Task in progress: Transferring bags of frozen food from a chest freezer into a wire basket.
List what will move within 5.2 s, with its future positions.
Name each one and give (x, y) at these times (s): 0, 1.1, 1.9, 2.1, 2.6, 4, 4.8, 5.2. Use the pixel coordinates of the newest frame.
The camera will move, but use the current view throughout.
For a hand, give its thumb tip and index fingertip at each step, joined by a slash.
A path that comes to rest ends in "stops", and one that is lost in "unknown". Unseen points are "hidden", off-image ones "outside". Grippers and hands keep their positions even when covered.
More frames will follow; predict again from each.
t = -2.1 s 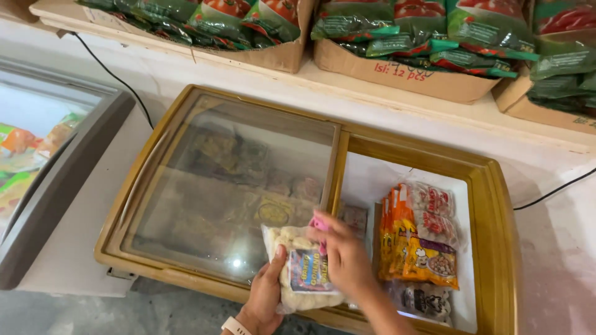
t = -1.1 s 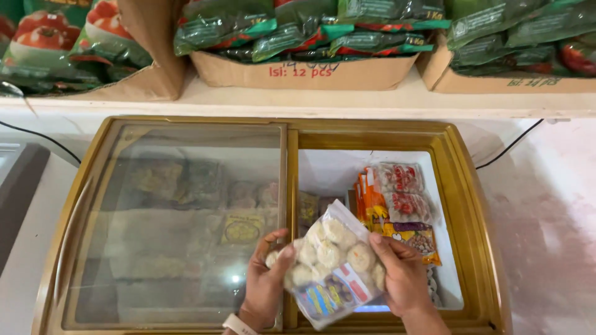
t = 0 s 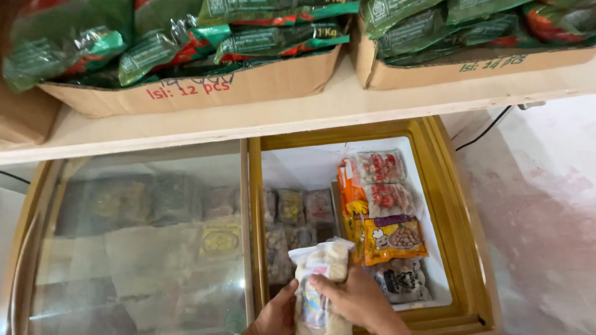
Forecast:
clear bag of pale meatballs with colorful label: (321, 287) (346, 282) (324, 290) (320, 280) (311, 250) (284, 249) hidden hidden
pink cloth: hidden hidden hidden hidden hidden (333, 253) outside outside
left hand: (298, 280)/(317, 279) (343, 276)/(342, 277) (318, 278)/(306, 280) (322, 272)/(299, 271) (316, 260)/(302, 247) (334, 266)/(321, 248) outside outside
right hand: (316, 273)/(319, 271) (356, 281)/(351, 286) (335, 286)/(335, 293) (332, 277)/(333, 281) (316, 264)/(323, 259) (315, 244)/(310, 243) outside outside

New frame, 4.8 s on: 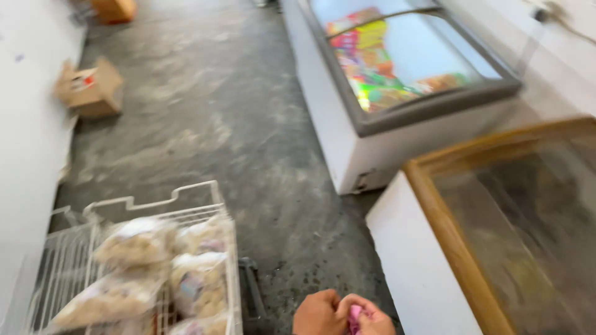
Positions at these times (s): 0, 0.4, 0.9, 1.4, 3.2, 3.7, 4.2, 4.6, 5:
clear bag of pale meatballs with small blue label: (200, 328) (200, 328) (200, 328) outside hidden hidden outside outside outside
pink cloth: (355, 317) outside outside outside (285, 289) outside outside outside outside
left hand: (351, 298)/(339, 311) (253, 313)/(248, 321) (229, 330)/(234, 314) outside unknown
right hand: (360, 309)/(351, 302) (274, 324)/outside (255, 332)/outside outside (297, 300)/(285, 289) outside/(277, 320) outside outside outside

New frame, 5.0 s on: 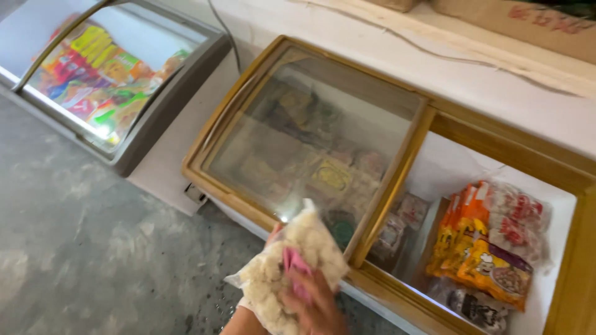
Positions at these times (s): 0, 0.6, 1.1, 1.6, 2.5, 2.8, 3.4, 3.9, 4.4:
clear bag of pale meatballs with small blue label: (289, 270) (452, 280) (471, 290) (463, 286) (380, 217) (376, 220) (378, 221) (378, 221) hidden
pink cloth: (297, 270) hidden hidden hidden hidden hidden (389, 253) (409, 268) (367, 302)
left hand: (256, 239)/(282, 237) (427, 246)/(425, 253) (458, 284)/(455, 276) (433, 279)/(434, 285) (373, 240)/(360, 241) (373, 243)/(359, 241) (385, 277)/(383, 283) (402, 258)/(412, 260) (348, 296)/(348, 288)
right hand: (310, 313)/(307, 291) (443, 314)/(410, 297) (463, 313)/(448, 296) (464, 295)/(450, 292) (374, 226)/(370, 225) (368, 225)/(387, 222) (386, 231)/(391, 238) (411, 254)/(408, 250) (352, 296)/(354, 284)

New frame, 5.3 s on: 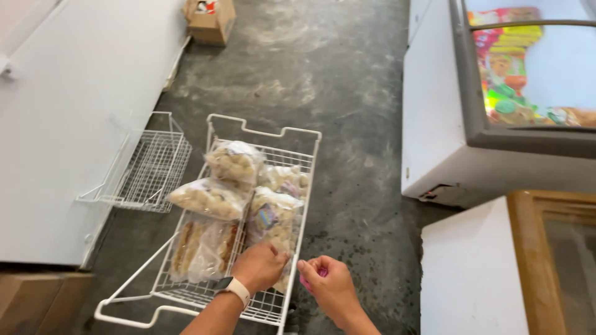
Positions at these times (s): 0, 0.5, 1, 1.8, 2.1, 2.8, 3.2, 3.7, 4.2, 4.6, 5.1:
clear bag of pale meatballs with colorful label: (274, 219) (278, 211) (280, 203) (285, 221) (306, 242) (372, 277) (379, 292) (382, 288) (383, 287) (375, 282) (382, 288)
pink cloth: (312, 277) (280, 249) (276, 241) (310, 260) (338, 285) outside outside outside outside outside outside
left hand: (289, 253)/(277, 261) (279, 252)/(276, 258) (272, 241)/(266, 241) (252, 238)/(258, 248) (291, 229)/(311, 238) (366, 285)/(373, 275) (382, 298)/(383, 290) (389, 287)/(390, 284) (390, 290)/(391, 284) (379, 288)/(384, 276) (383, 295)/(389, 283)
right hand: (302, 261)/(308, 277) (283, 238)/(288, 228) (267, 216)/(291, 216) (287, 232)/(294, 230) (321, 255)/(315, 251) (374, 298)/(371, 280) (373, 322)/(378, 295) (405, 314)/(386, 298) (389, 323)/(382, 297) (384, 320)/(382, 290) (393, 307)/(387, 290)

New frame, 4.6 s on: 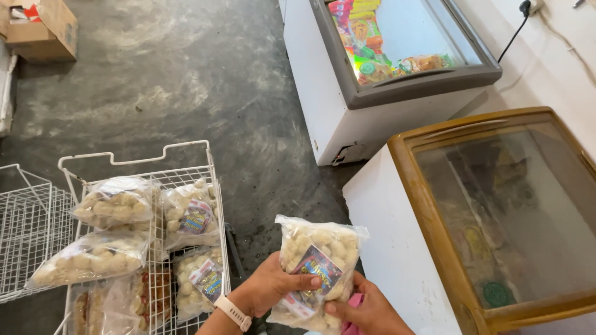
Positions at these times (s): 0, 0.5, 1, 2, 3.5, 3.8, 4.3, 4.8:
clear bag of pale meatballs with colorful label: (315, 274) (324, 276) (296, 271) (339, 279) (449, 262) (458, 265) (495, 276) (504, 273)
pink cloth: (352, 315) (360, 321) (349, 297) (384, 251) (482, 272) (477, 296) (469, 333) (471, 298)
left hand: (319, 280)/(323, 261) (324, 287)/(329, 268) (271, 232)/(309, 233) (327, 242)/(343, 234) (461, 256)/(453, 251) (489, 279)/(469, 257) (545, 317)/(515, 270) (528, 243)/(528, 266)
right hand: (333, 304)/(327, 270) (339, 286)/(333, 267) (334, 264)/(339, 255) (374, 255)/(351, 240) (473, 258)/(445, 244) (493, 268)/(448, 257) (483, 311)/(463, 295) (513, 323)/(487, 303)

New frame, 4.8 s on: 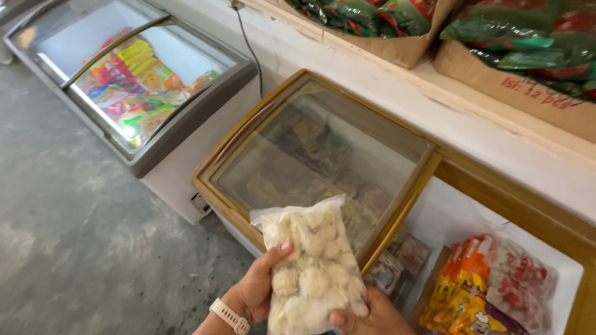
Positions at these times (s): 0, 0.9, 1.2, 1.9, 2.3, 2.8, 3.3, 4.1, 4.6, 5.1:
clear bag of pale meatballs with colorful label: (309, 268) (288, 259) (274, 242) (219, 231) (235, 245) (234, 258) (242, 238) (335, 265) (395, 247) (431, 259)
pink cloth: (311, 302) (264, 248) (288, 222) (259, 212) (237, 188) (220, 202) (233, 223) hidden hidden hidden
left hand: (288, 245)/(320, 250) (264, 221)/(293, 246) (271, 216)/(297, 229) (221, 184)/(256, 199) (234, 208)/(263, 200) (240, 208)/(268, 203) (238, 201)/(271, 208) (322, 208)/(323, 212) (404, 215)/(403, 221) (448, 218)/(442, 236)
right hand: (339, 308)/(330, 292) (255, 271)/(241, 251) (276, 225)/(275, 212) (249, 215)/(257, 193) (218, 199)/(225, 172) (230, 192)/(233, 180) (198, 260)/(206, 235) (373, 265)/(351, 249) (439, 260)/(413, 242) (453, 272)/(433, 251)

